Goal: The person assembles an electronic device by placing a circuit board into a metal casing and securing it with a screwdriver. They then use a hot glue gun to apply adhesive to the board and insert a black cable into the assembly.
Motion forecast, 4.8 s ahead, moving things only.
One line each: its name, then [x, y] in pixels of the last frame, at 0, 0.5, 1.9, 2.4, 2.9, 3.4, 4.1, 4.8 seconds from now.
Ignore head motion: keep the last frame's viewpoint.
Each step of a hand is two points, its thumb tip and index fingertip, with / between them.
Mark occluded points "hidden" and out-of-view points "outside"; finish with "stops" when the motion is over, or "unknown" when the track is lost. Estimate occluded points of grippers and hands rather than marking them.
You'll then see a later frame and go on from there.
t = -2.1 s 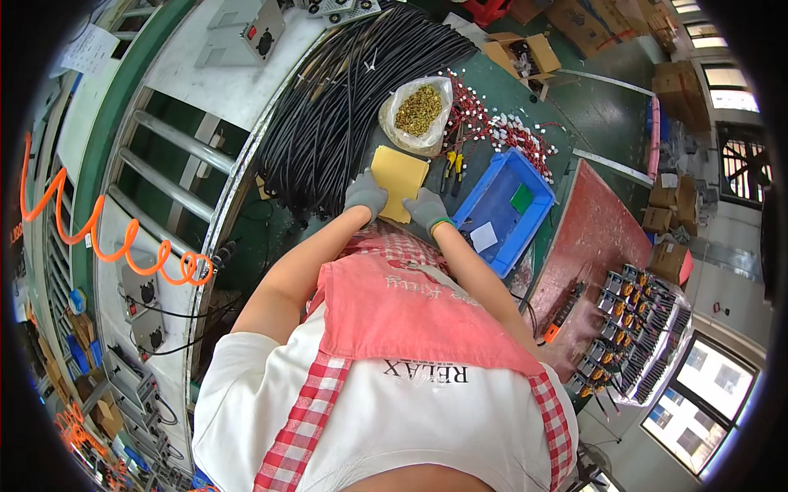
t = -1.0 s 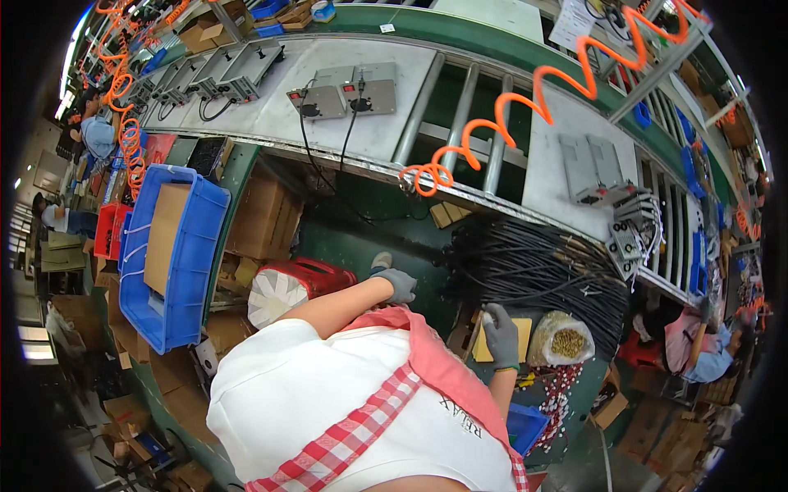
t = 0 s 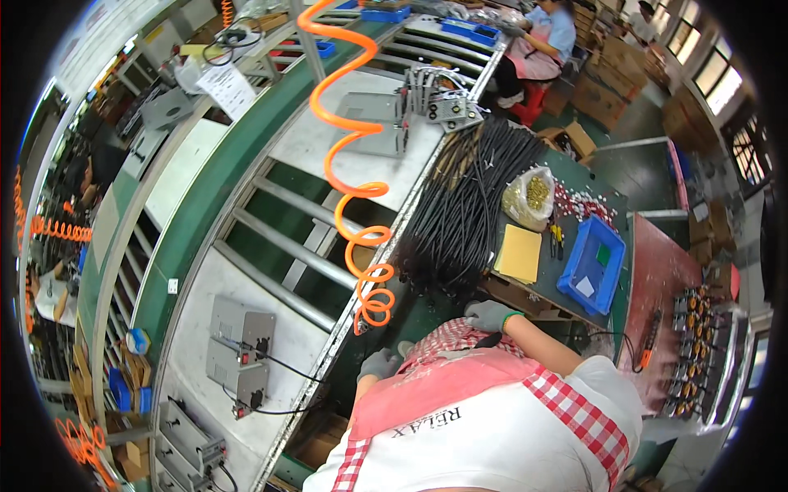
grey metal plate with round hole: hidden hidden outside outside outside outside [619, 455] [597, 298]
grey metal plate with round hole: hidden hidden hidden hidden hidden hidden outside [665, 305]
left hand: [396, 358]/[391, 354] [421, 326]/[414, 321] [532, 363]/[532, 355] [562, 449]/[558, 443] [556, 485]/[555, 478] outside [606, 455]/[608, 447] [590, 314]/[591, 312]
right hand: [471, 321]/[472, 318] [521, 339]/[522, 340] [524, 491]/[518, 490] outside outside outside outside [679, 346]/[680, 342]

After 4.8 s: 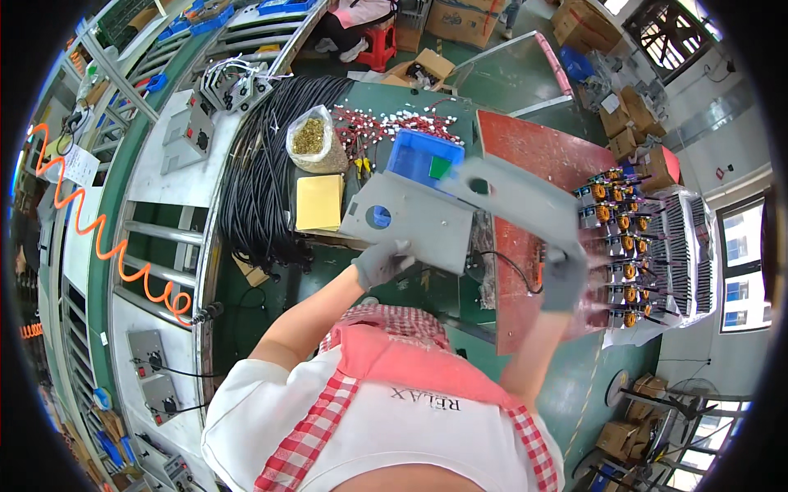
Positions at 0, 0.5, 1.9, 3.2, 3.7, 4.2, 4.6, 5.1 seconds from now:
grey metal plate with round hole: [515, 203] [427, 157] stops
yellow insulation sheet: hidden hidden [349, 148] [441, 164] stops
yellow insulation sheet: hidden hidden hidden hidden hidden [316, 207] [297, 194] [421, 225]
left hand: [407, 242]/[411, 240] [394, 229]/[408, 241] [332, 152]/[328, 149] [412, 159]/[406, 157] [411, 158]/[405, 157] [310, 220]/[287, 216] [286, 198]/[280, 196] [396, 200]/[393, 199]
right hand: [570, 252]/[570, 247] [480, 176]/[480, 170] [427, 184]/[430, 176] [466, 171]/[468, 171] [466, 170]/[467, 170] [498, 210]/[494, 209] [485, 207]/[481, 205] [450, 222]/[451, 223]

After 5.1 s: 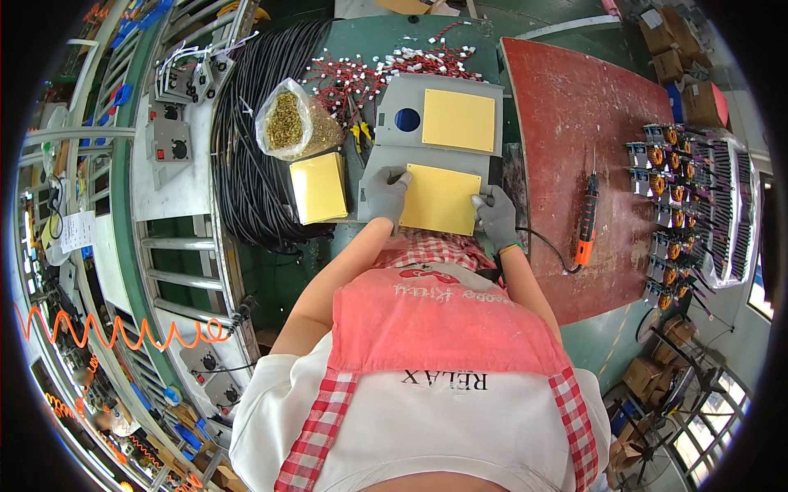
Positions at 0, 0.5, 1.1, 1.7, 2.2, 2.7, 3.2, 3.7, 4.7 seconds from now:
green circuit board with coil and lead: hidden hidden hidden hidden hidden hidden hidden [660, 167] [386, 133]
left hand: [407, 176]/[404, 173] [405, 178]/[400, 172] [405, 175]/[400, 169] [390, 168]/[385, 160] [374, 138]/[368, 136] [375, 138]/[373, 141] [358, 140]/[362, 144] [323, 157]/[326, 157] [505, 122]/[504, 101]
right hand: [476, 197]/[477, 195] [480, 189]/[481, 185] [478, 187]/[481, 183] [489, 183]/[490, 180] [491, 161]/[501, 147] [491, 148]/[495, 133] [500, 152]/[503, 141] [686, 146]/[688, 150] [542, 129]/[532, 100]

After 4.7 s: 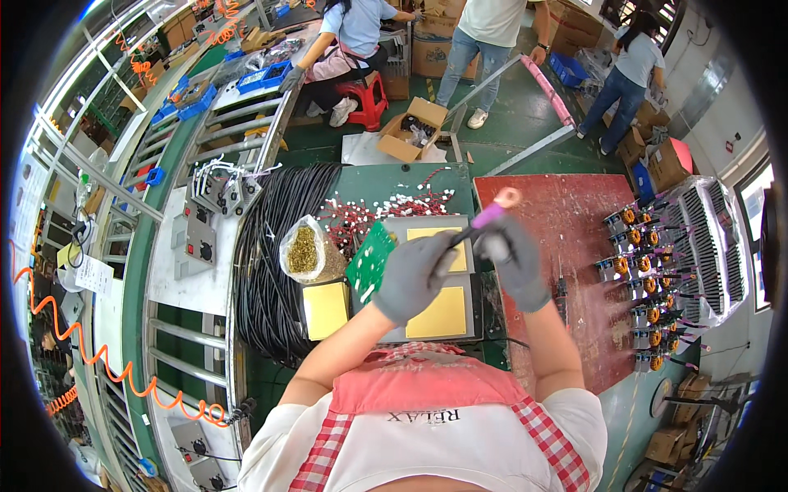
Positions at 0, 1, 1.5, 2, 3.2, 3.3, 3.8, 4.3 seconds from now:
green circuit board with coil and lead: [379, 261] [443, 244] [434, 246] stops
green circuit board with coil and lead: hidden hidden hidden hidden hidden [614, 263] [607, 269] [405, 250]
left hand: [453, 249]/[452, 236] [383, 267]/[390, 269] [395, 260]/[397, 271] [413, 243]/[405, 245] [364, 239]/[363, 239] [346, 248]/[347, 249] [383, 266]/[383, 263] [468, 269]/[458, 254]
right hand: [481, 249]/[475, 231] [465, 270]/[472, 233] [453, 274]/[460, 237] [454, 271]/[461, 245] [603, 241]/[615, 243] [634, 244]/[648, 251] [637, 228]/[631, 237] [481, 253]/[478, 232]

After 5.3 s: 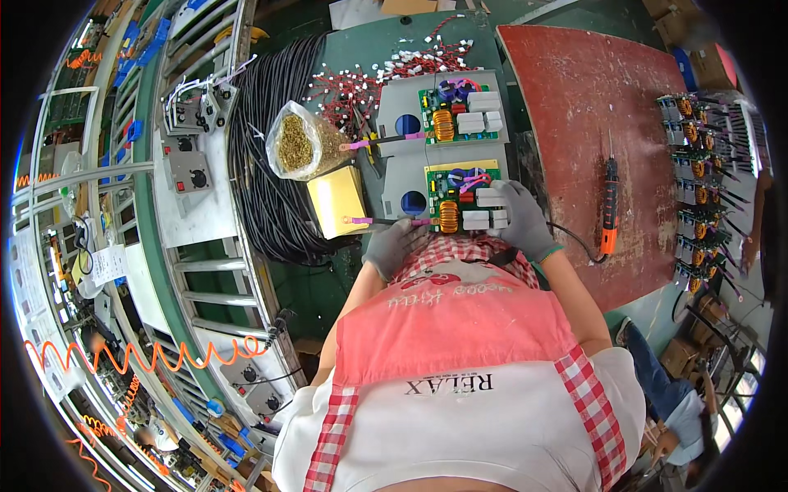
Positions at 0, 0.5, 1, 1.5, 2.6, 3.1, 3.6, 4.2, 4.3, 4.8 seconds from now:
orange and black electric screwdriver: [609, 207] [609, 207] [609, 207] [609, 207] [666, 165] [655, 149] [608, 153] [590, 132] [591, 127] [591, 147]
left hand: [406, 221]/[415, 220] [420, 206]/[419, 217] [434, 181]/[423, 184] [353, 145]/[346, 151] [291, 132]/[294, 129] [362, 117]/[375, 121] [404, 131]/[425, 134] [390, 147]/[400, 154] [385, 144]/[396, 150] [392, 134]/[405, 139]
right hand: [492, 227]/[497, 185] [489, 220]/[495, 174] [487, 223]/[496, 183] [558, 185]/[562, 169] [664, 145]/[665, 127] [705, 163]/[695, 102] [631, 150]/[641, 100] [564, 120]/[558, 99] [569, 121]/[573, 91] [549, 145]/[581, 104]

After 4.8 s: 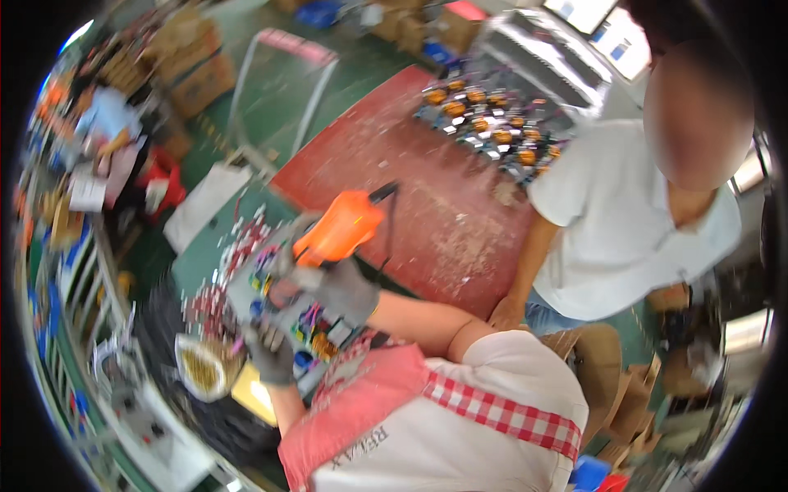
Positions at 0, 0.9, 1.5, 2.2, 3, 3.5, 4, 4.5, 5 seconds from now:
orange and black electric screwdriver: [323, 246] [287, 286] [282, 294] [260, 326] [428, 373] [433, 355] [439, 318] [441, 297] [442, 285]
left hand: [246, 325]/[256, 322] [312, 332]/[302, 330] [310, 333]/[293, 325] [307, 328]/[295, 324] [326, 359]/[339, 354] [328, 352]/[337, 351] [332, 342]/[343, 341] [358, 335]/[367, 339] [327, 373]/[333, 373]
right hand: [294, 274]/[297, 228] [275, 294]/[271, 279] [272, 319]/[262, 295] [261, 343]/[252, 328] [406, 386]/[412, 359] [412, 367]/[416, 335] [428, 326]/[429, 287] [429, 298]/[434, 260] [420, 294]/[425, 264]

